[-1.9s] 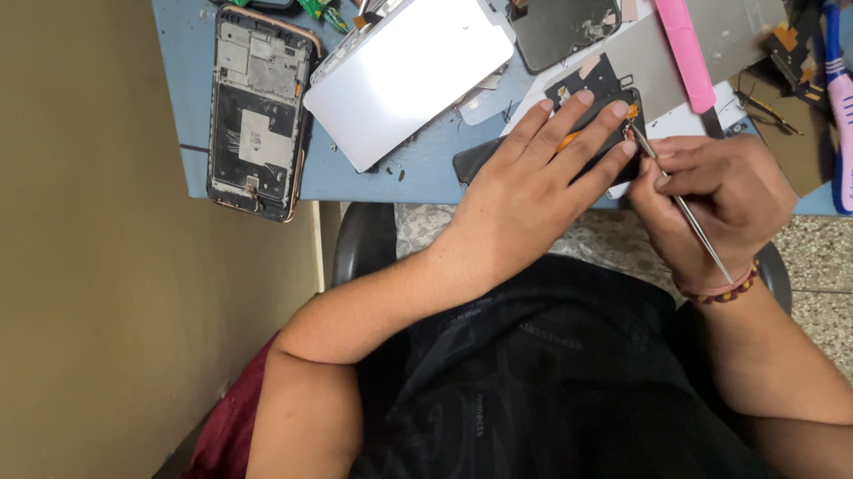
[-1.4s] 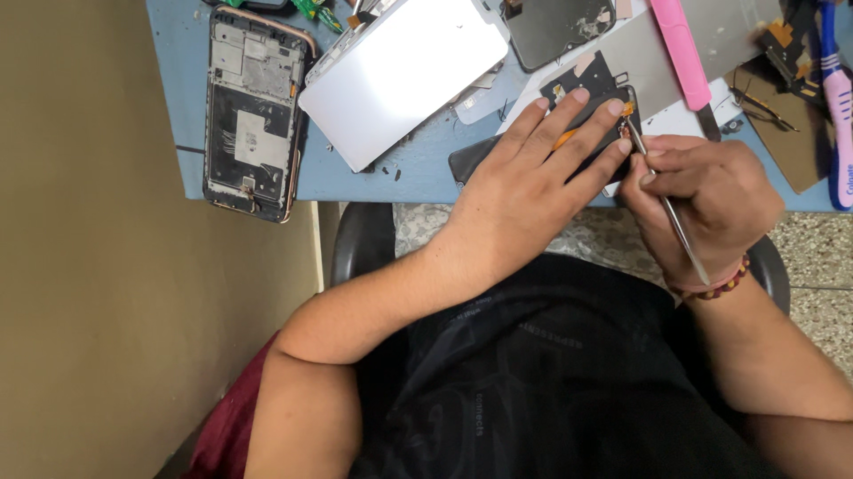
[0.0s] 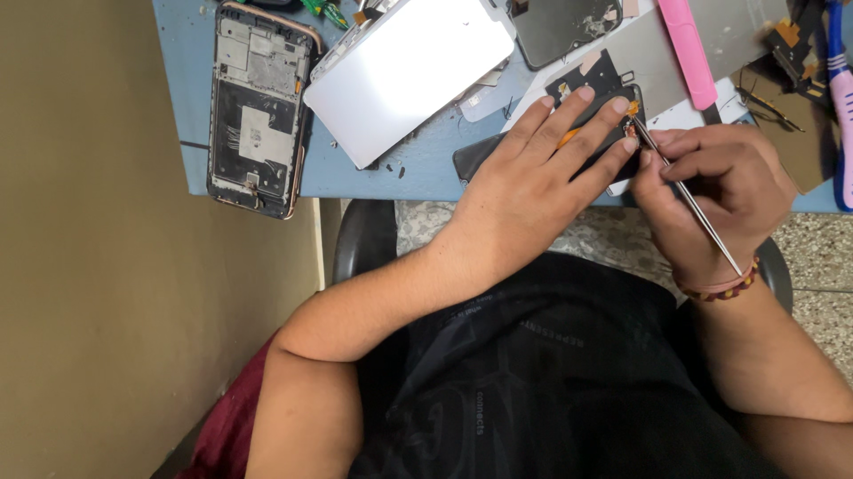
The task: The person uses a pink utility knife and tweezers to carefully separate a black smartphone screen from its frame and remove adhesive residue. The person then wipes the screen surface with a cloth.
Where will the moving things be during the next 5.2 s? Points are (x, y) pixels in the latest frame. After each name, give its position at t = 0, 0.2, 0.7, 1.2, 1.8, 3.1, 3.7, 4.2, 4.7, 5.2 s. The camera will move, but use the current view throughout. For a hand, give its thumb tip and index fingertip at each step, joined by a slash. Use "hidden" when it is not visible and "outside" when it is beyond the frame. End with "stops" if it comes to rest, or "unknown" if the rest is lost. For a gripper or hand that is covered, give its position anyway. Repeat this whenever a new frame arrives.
metal tweezers: (686, 196) (677, 200) (672, 201) (726, 204) (673, 148) (656, 142) (685, 163) (678, 152) (676, 146) (666, 142)
pink utility knife: (688, 47) (688, 47) (688, 47) (688, 47) (688, 47) (656, 29) (648, 33) (634, 39) (651, 43) (651, 43)
right hand: (649, 154)/(673, 171) (641, 157)/(664, 175) (641, 150)/(662, 175) (677, 145)/(691, 148) (655, 122)/(656, 113) (641, 119)/(655, 113) (659, 139)/(642, 114) (665, 141)/(644, 110) stops

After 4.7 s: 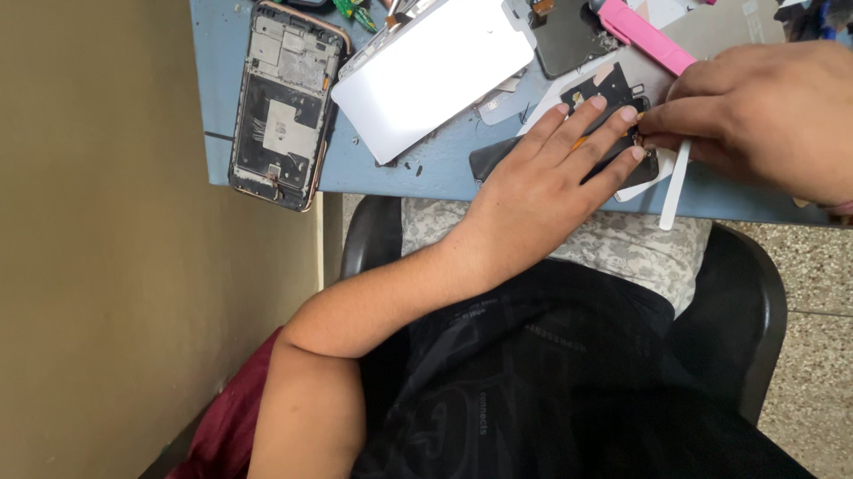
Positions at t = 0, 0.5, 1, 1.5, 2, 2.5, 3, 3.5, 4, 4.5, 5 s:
metal tweezers: (684, 154) (674, 150) (702, 173) (734, 199) (737, 189) (749, 187) (755, 178) (690, 206) (681, 210) (676, 176) (649, 159)
right hand: (671, 148)/(649, 118) (673, 143)/(654, 116) (714, 107)/(714, 86) (673, 165)/(704, 165) (673, 155)/(705, 161) (683, 149)/(713, 157) (688, 150)/(720, 149) (649, 161)/(674, 173) (642, 154)/(665, 175) (660, 137)/(668, 129) (658, 135)/(664, 132)

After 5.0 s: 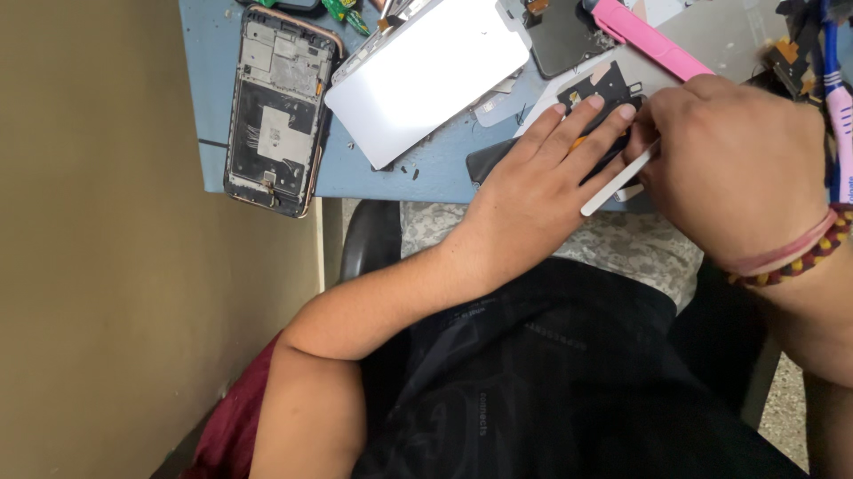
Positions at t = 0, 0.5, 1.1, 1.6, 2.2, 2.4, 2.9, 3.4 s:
metal tweezers: (645, 158) (660, 144) (683, 151) (650, 160) (653, 147) (656, 150) (695, 160) (648, 156)
right hand: (653, 135)/(660, 132) (645, 132)/(674, 121) (649, 137)/(682, 124) (644, 139)/(654, 126) (652, 130)/(676, 122) (643, 137)/(671, 127) (664, 121)/(673, 108) (645, 134)/(663, 128)

